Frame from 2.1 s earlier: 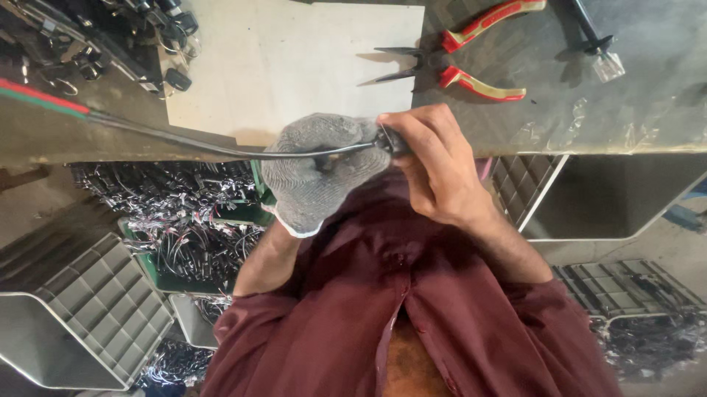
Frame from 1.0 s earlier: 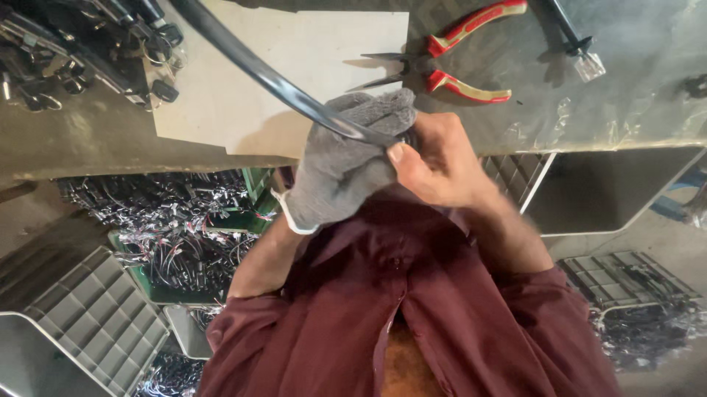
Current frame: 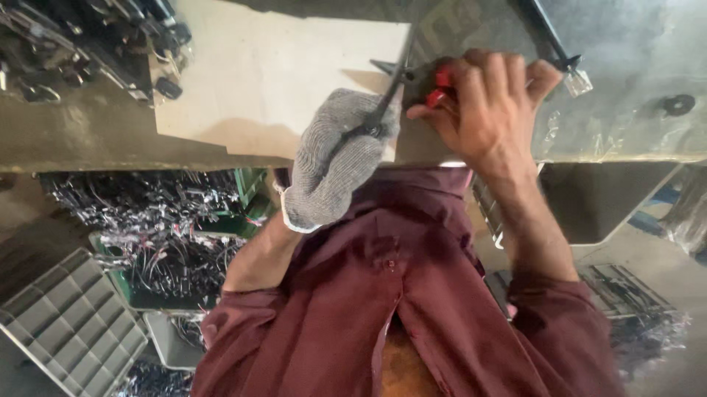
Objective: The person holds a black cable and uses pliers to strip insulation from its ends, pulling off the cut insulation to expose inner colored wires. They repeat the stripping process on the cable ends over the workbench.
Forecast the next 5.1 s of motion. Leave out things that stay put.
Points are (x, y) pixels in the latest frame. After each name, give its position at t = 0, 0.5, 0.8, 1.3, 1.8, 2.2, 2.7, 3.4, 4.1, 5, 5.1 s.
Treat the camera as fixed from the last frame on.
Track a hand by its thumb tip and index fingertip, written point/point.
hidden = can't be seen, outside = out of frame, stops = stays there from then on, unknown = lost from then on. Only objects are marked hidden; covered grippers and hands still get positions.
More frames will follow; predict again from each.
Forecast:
red and yellow needle-nose pliers: (440, 84) (427, 130) (422, 128) (424, 135) (424, 152) (413, 156) (417, 150) (420, 101) (440, 86) stops
black cable with key switch: (394, 86) (457, 106) (444, 95) (431, 94) (452, 100) (442, 95) (463, 98) (217, 120) hidden hidden hidden
black cable with key switch: hidden hidden hidden hidden hidden hidden hidden hidden hidden (519, 58) (454, 84)
left hand: (370, 142)/(382, 116) (366, 169)/(350, 133) (365, 176)/(357, 131) (389, 191)/(374, 128) (383, 162)/(360, 119) (384, 168)/(361, 113) (388, 166)/(370, 109) (282, 127)/(208, 66) (421, 112)/(388, 14) (400, 132)/(395, 87) (405, 136)/(398, 95)
right hand: (418, 114)/(463, 67) (399, 119)/(422, 99) (386, 130)/(411, 101) (394, 132)/(418, 114) (409, 141)/(423, 128) (388, 158)/(411, 133) (394, 150)/(410, 130) (386, 114)/(423, 67) (469, 60)/(467, 49) (530, 85)/(467, 108) (433, 167)/(404, 170)

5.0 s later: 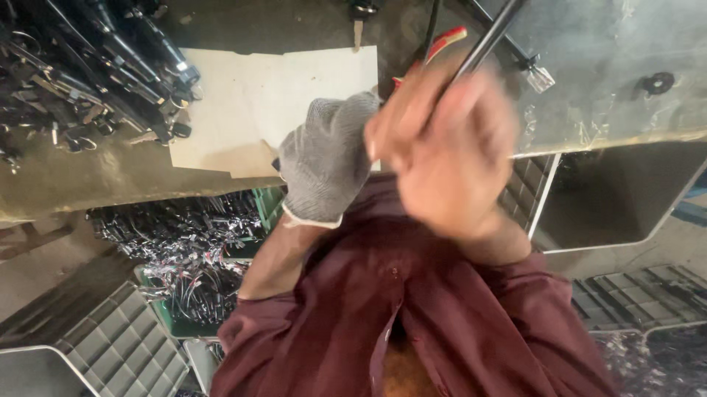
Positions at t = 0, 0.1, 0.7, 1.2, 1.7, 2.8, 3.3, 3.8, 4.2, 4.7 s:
black cable with key switch: (470, 61) (416, 92) (297, 216) (280, 275) (304, 252) (366, 104) (248, 148) (251, 159) (261, 134) (283, 130)
left hand: (387, 143)/(376, 102) (392, 146)/(380, 110) (319, 231)/(333, 195) (289, 256)/(332, 238) (312, 271)/(339, 262) (334, 155)/(377, 164) (384, 172)/(338, 148) (368, 169)/(341, 145) (359, 152)/(328, 135) (359, 177)/(326, 131)
right hand: (445, 82)/(401, 109) (380, 165)/(359, 171) (338, 222)/(340, 201) (375, 177)/(368, 151) (398, 17)/outside (468, 54)/(452, 30) (377, 159)/(368, 129) (377, 159)/(373, 126) (391, 143)/(371, 126) (372, 166)/(370, 135)

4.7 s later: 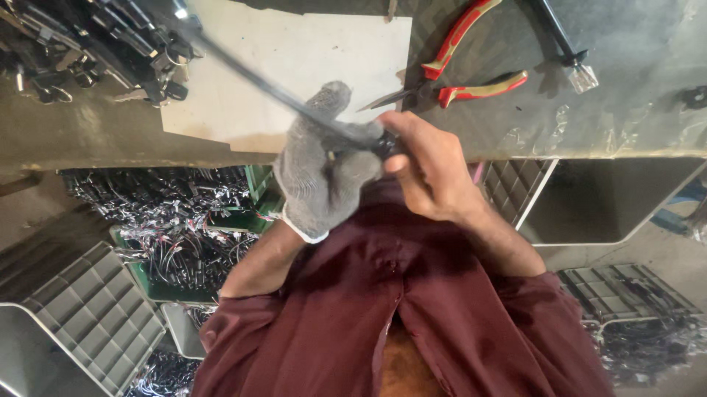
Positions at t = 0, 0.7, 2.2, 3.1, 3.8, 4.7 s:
red and yellow needle-nose pliers: (440, 84) (440, 84) (420, 135) (420, 140) (422, 153) (445, 52)
black cable with key switch: (293, 103) (307, 126) (462, 110) (432, 82) (475, 147) hidden
left hand: (371, 163)/(338, 108) (386, 205)/(394, 179) (363, 173)/(356, 98) (368, 151)/(358, 107) (374, 224)/(390, 159) (344, 72)/outside
right hand: (386, 152)/(387, 119) (402, 198)/(360, 158) (379, 125)/(422, 115) (412, 140)/(427, 127) (377, 145)/(410, 132) outside

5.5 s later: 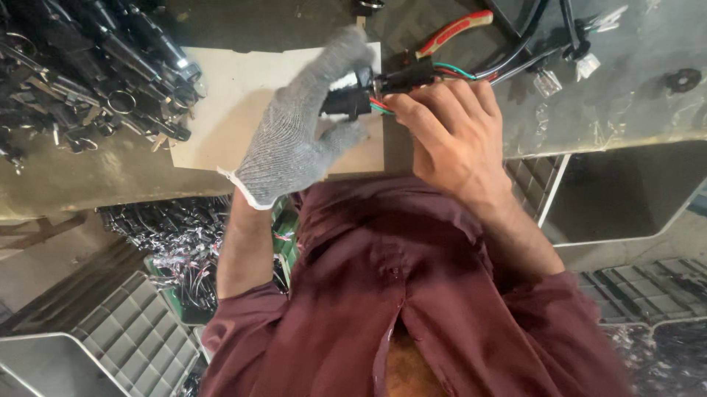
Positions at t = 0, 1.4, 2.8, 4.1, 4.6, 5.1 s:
black cable with key switch: (381, 105) (397, 112) (353, 202) (487, 209) (277, 173) (254, 158)
black cable with key switch: (503, 64) (476, 35) (505, 37) stops
left hand: (355, 135)/(349, 58) (330, 169)/(321, 127) (349, 165)/(374, 149) (421, 218)/(429, 209) (357, 152)/(348, 137) (375, 169)/(358, 145)
right hand: (411, 117)/(392, 94) (421, 83)/(434, 43) (376, 227)/(379, 217) (667, 167)/(680, 159) (397, 156)/(412, 118) (398, 173)/(394, 132)

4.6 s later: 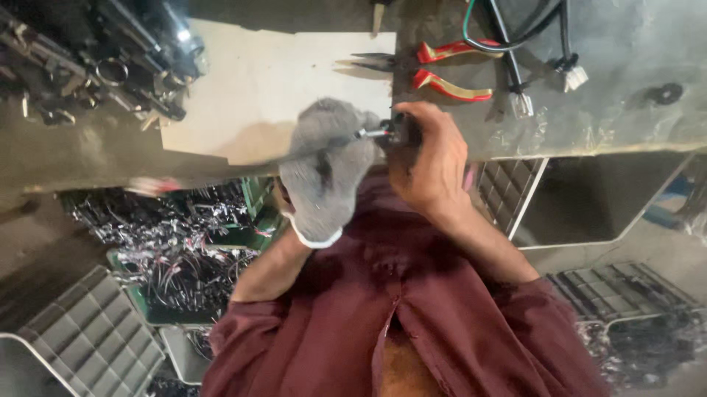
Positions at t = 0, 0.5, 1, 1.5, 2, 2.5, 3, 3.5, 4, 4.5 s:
red and yellow needle-nose pliers: (424, 66) (424, 66) (424, 66) (424, 66) (424, 66) (442, 58) (410, 149) (412, 147) (413, 158) (417, 153)
black cable with key switch: (276, 161) (256, 143) (308, 85) (277, 99) (361, 60) (382, 85) (459, 119) (436, 94) (448, 89) (476, 139)
left hand: (362, 144)/(353, 127) (381, 161)/(364, 136) (388, 158)/(383, 129) (392, 189)/(405, 141) (388, 154)/(391, 123) (350, 136)/(363, 115) (360, 190)/(357, 120) (391, 182)/(363, 120) (376, 161)/(364, 118) (396, 221)/(400, 139)
right hand: (396, 152)/(416, 114) (403, 166)/(400, 126) (403, 153)/(394, 131) (385, 169)/(383, 163) (395, 150)/(395, 114) (426, 82)/(457, 41) (377, 137)/(415, 129) (386, 141)/(409, 128) (402, 165)/(409, 140) (371, 141)/(412, 131)

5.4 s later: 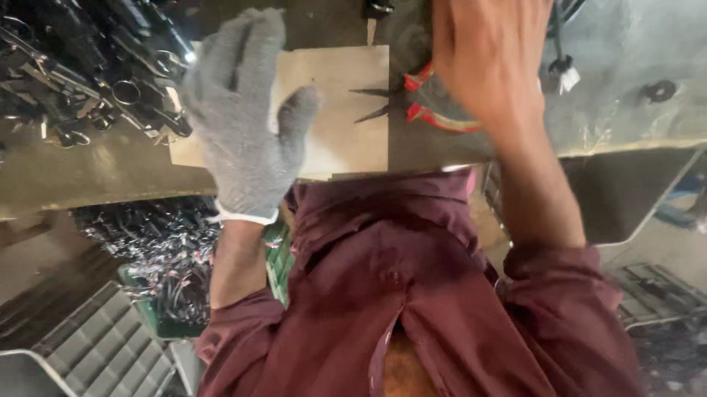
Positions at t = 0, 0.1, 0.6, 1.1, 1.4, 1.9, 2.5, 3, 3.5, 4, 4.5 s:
black cable with key switch: (480, 79) (477, 81) (467, 93) (324, 185) (335, 186) (490, 217) (270, 165) (255, 178) (273, 140) (264, 214) (285, 58)
left hand: (312, 101)/(251, 35) (360, 113)/(305, 40) (372, 152)/(375, 132) (274, 140)/(309, 131) (389, 205)/(405, 185) (431, 222)/(431, 195) (361, 159)/(340, 130) (385, 172)/(363, 135) (395, 173)/(384, 141) (379, 209)/(387, 184) (340, 137)/(346, 95)
right hand: (447, 38)/(440, 30) (443, 80)/(433, 75) (461, 124)/(426, 133) (353, 191)/(360, 174) (423, 205)/(421, 168) (701, 211)/(641, 205) (379, 161)/(401, 120) (388, 166)/(384, 132) (392, 160)/(383, 158) (386, 201)/(348, 168) (358, 184)/(379, 103)

